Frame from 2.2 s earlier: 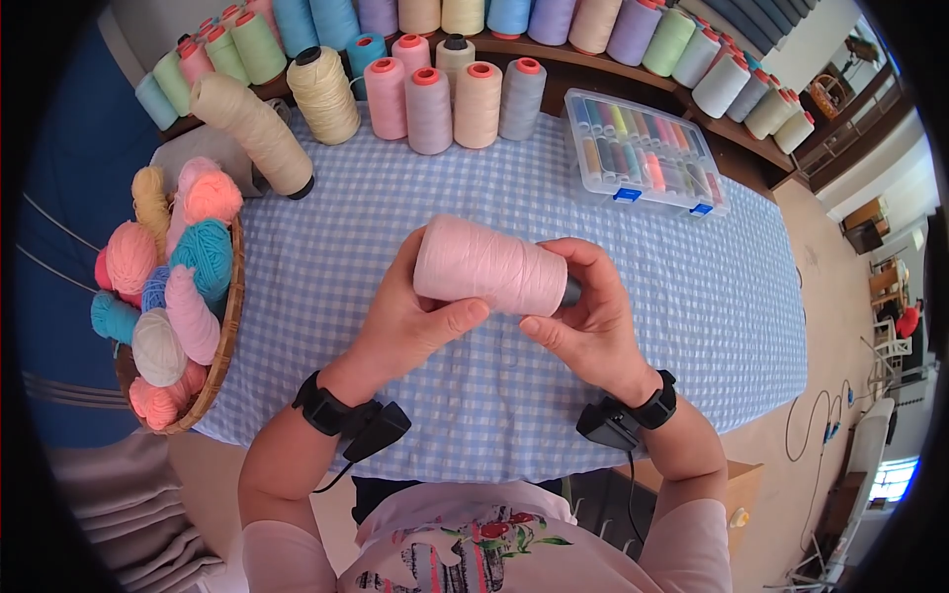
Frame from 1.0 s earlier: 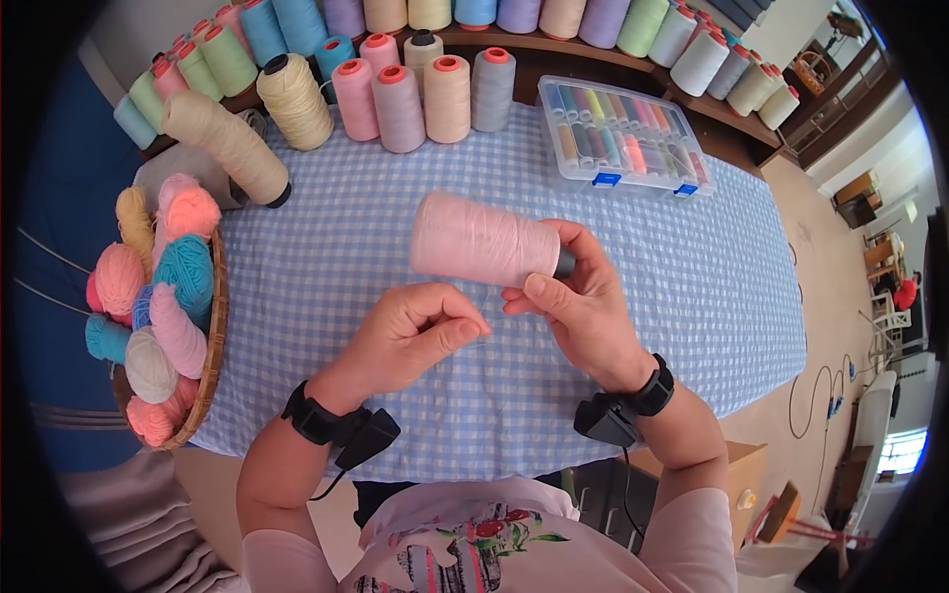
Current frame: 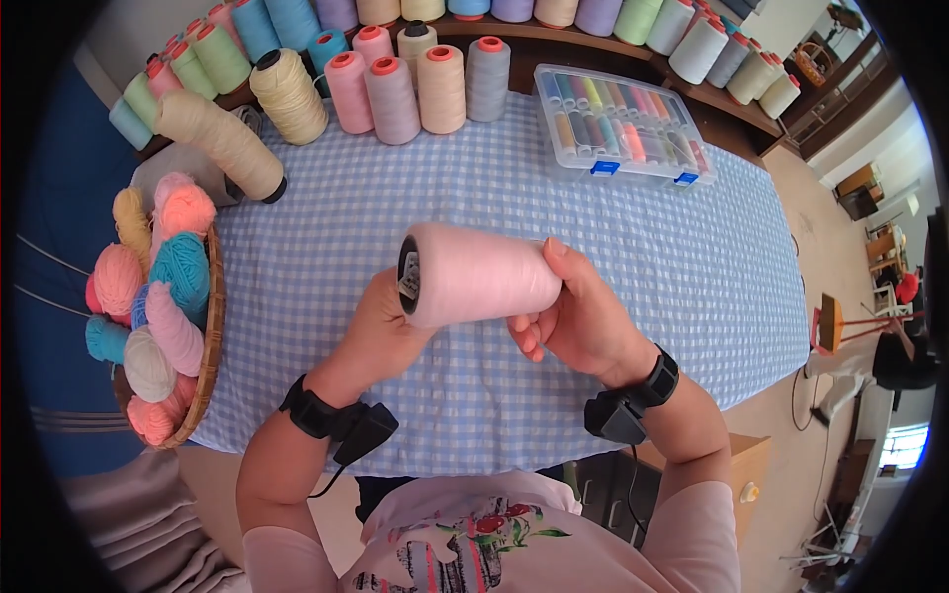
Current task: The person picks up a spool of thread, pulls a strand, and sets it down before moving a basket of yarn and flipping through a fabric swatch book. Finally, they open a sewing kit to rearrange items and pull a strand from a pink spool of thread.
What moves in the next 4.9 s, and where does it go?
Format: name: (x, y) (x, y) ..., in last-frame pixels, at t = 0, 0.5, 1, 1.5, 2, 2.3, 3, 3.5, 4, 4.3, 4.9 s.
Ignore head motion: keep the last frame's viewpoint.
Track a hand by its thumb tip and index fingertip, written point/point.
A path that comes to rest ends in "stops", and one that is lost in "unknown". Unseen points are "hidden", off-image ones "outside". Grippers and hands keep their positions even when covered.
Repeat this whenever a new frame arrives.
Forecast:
light pink thread cone with black core: (480, 276) (480, 296) (460, 251) (461, 247) (467, 242) (464, 246) (471, 267) (456, 259) (458, 263) (439, 251) (435, 247)
left hand: (455, 301)/(461, 296) (461, 318)/(472, 252) (443, 291)/(456, 274) (452, 292)/(463, 286) (469, 307)/(482, 271) (475, 311)/(482, 281) (474, 303)/(481, 279) (476, 308)/(490, 302) (474, 307)/(487, 295) (468, 295)/(481, 282) (464, 294)/(478, 281)
right hand: (555, 228)/(498, 272) (547, 230)/(510, 305) (510, 281)/(493, 232) (490, 302)/(503, 231) (496, 291)/(508, 235) (498, 288)/(505, 240) (545, 231)/(489, 288) (540, 241)/(483, 307) (540, 238)/(488, 272) (497, 286)/(491, 232) (515, 263)/(493, 257)

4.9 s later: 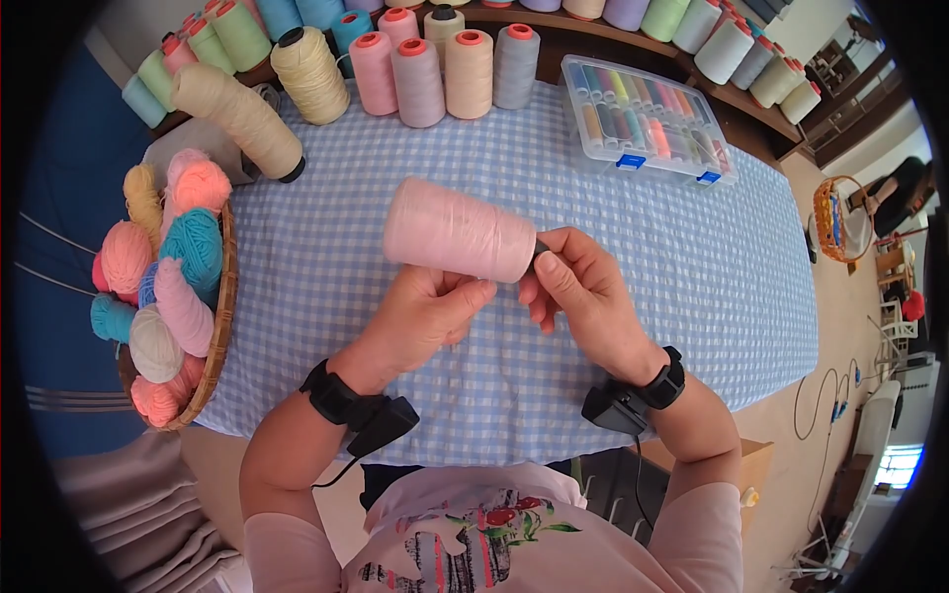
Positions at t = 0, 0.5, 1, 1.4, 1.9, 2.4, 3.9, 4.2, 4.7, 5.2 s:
light pink thread cone with black core: (461, 231) (463, 243) (469, 247) (468, 243) (461, 241) (461, 242) (477, 254) (467, 245) stops
right hand: (543, 252)/(519, 245) (552, 243)/(524, 277) (556, 234)/(528, 297) (550, 236)/(537, 304) (541, 250)/(526, 240) (545, 253)/(526, 243) (563, 226)/(533, 268) (547, 248)/(530, 229) (554, 243)/(526, 250) (553, 236)/(523, 270)

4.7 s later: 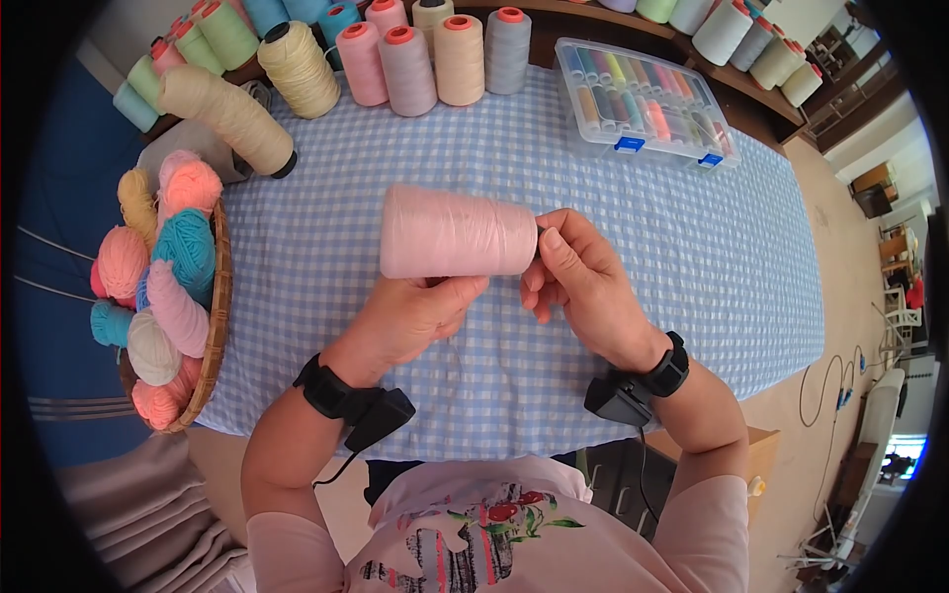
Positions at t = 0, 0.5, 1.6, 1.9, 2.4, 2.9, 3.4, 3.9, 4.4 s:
right hand: (549, 228)/(522, 237) (549, 222)/(519, 257) (550, 221)/(516, 283) (549, 222)/(518, 285) (533, 245)/(520, 230) (548, 227)/(527, 237) (558, 219)/(534, 248) (558, 214)/(523, 259) (550, 225)/(525, 225)

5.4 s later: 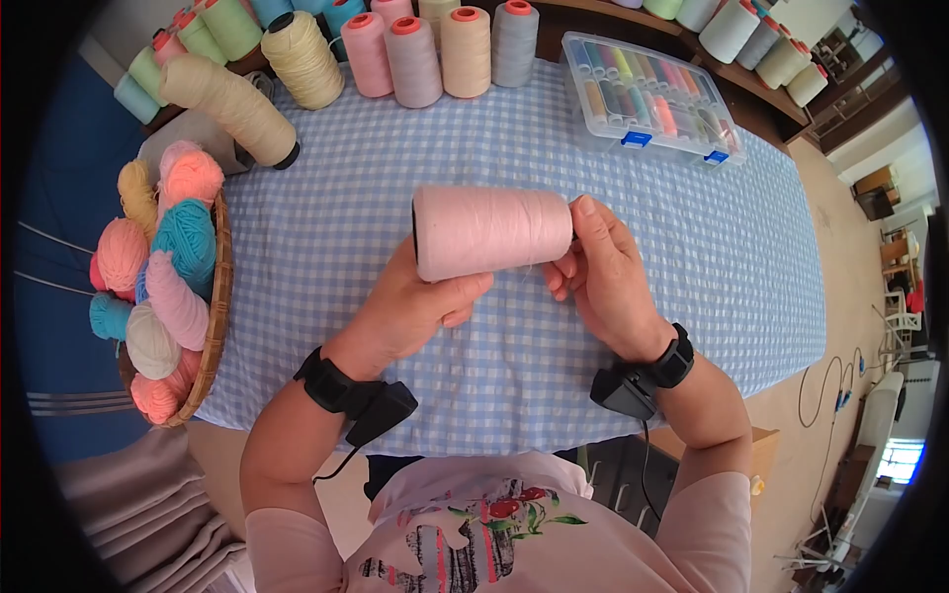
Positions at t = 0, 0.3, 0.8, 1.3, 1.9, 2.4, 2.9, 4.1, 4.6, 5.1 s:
light pink thread cone with black core: (492, 230) (516, 230) (503, 233) (498, 224) (499, 253) (518, 255) (534, 72) (548, 72) stops
pale yellow thread cone with black core: (302, 61) (302, 61) (302, 61) (302, 61) (302, 61) (302, 61) (302, 61) (293, 75) (443, 143) (502, 185)
left hand: (487, 277)/(489, 233) (481, 276)/(483, 194) (462, 262)/(483, 197) (462, 256)/(475, 191) (446, 250)/(508, 242) (472, 260)/(513, 237) (382, 186)/(398, 170) (386, 186)/(400, 177) (316, 162)/(383, 142) (433, 255)/(418, 187)
right hand: (581, 196)/(549, 233) (607, 185)/(577, 218) (578, 223)/(544, 211) (524, 247)/(516, 240) (537, 253)/(524, 226) (542, 279)/(526, 203) (530, 80)/(562, 58) (274, 77)/(249, 47) (460, 188)/(445, 79) (550, 165)/(526, 129)

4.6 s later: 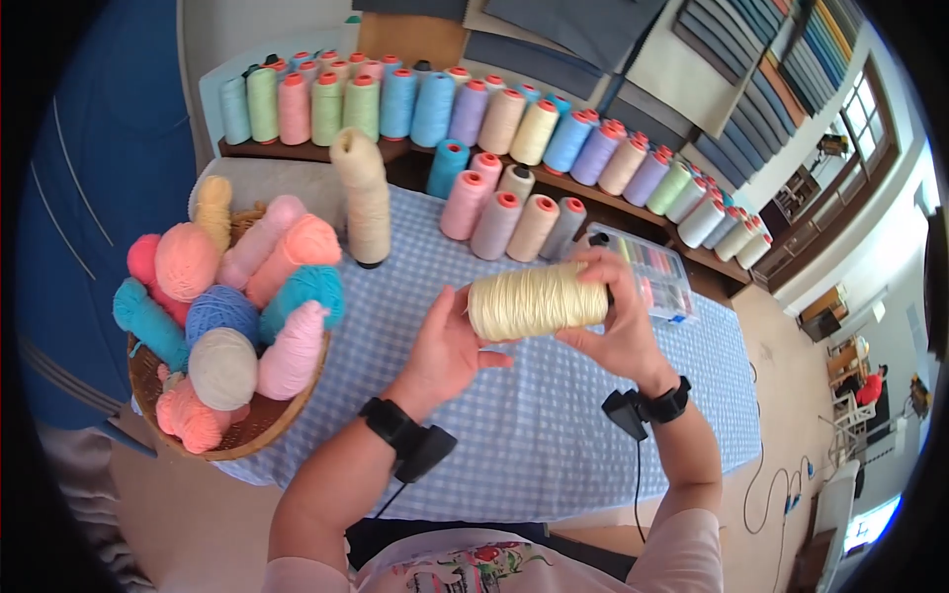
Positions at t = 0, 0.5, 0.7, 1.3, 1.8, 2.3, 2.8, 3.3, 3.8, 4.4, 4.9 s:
pale yellow thread cone with black core: (537, 301) (556, 332) (558, 335) (556, 352) (547, 361) (545, 363) (538, 366) (537, 367) (534, 372) (526, 371) (540, 371)
left hand: (455, 288)/(494, 288) (519, 371)/(524, 326) (529, 376)/(536, 329) (530, 371)/(537, 354) (530, 362)/(531, 356) (537, 365)/(538, 359) (527, 364)/(530, 359) (527, 361)/(525, 355) (519, 363)/(514, 361) (529, 368)/(535, 357) (527, 351)/(531, 349)
right hand: (555, 333)/(576, 275) (597, 326)/(578, 300) (598, 330)/(569, 308) (594, 351)/(545, 327) (582, 362)/(537, 333) (581, 351)/(532, 335) (574, 354)/(531, 336) (567, 355)/(525, 349) (561, 352)/(521, 349) (552, 362)/(523, 342) (569, 351)/(523, 348)

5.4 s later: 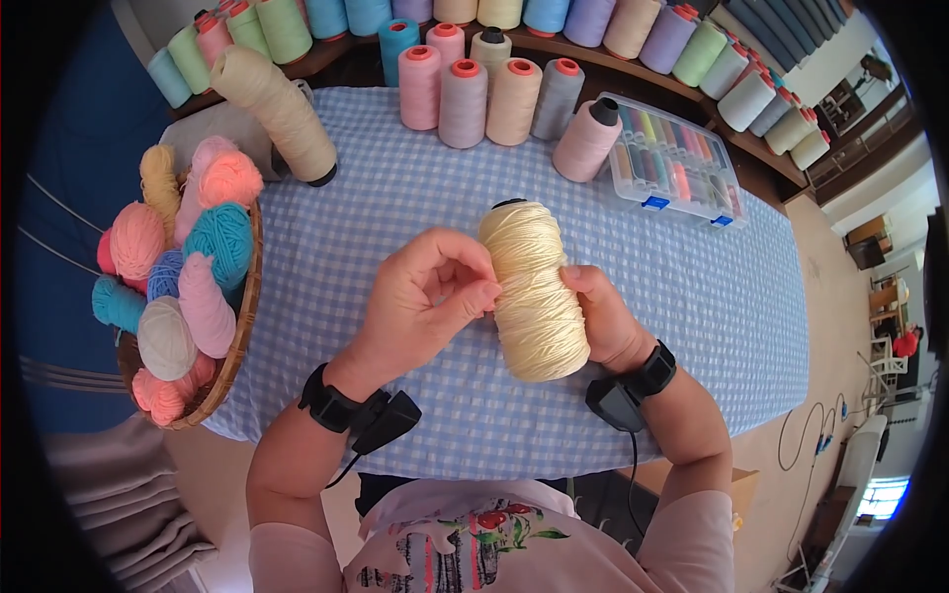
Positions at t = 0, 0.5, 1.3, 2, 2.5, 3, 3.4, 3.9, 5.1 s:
pale yellow thread cone with black core: (532, 291) (534, 286) (528, 289) (525, 289) (524, 287) (524, 287) (534, 279) (544, 288) (536, 271)
left hand: (490, 287)/(492, 274) (498, 294)/(493, 286) (496, 298)/(497, 288) (486, 284)/(485, 287) (494, 291)/(492, 283) (490, 286)/(485, 282) (473, 267)/(475, 265) (505, 309)/(503, 299) (505, 307)/(505, 291)
right hand: (560, 263)/(503, 267) (563, 259)/(504, 268) (554, 267)/(504, 254) (546, 266)/(500, 257) (546, 263)/(500, 257) (544, 267)/(497, 255) (557, 254)/(505, 257) (581, 270)/(521, 241) (556, 289)/(539, 216)

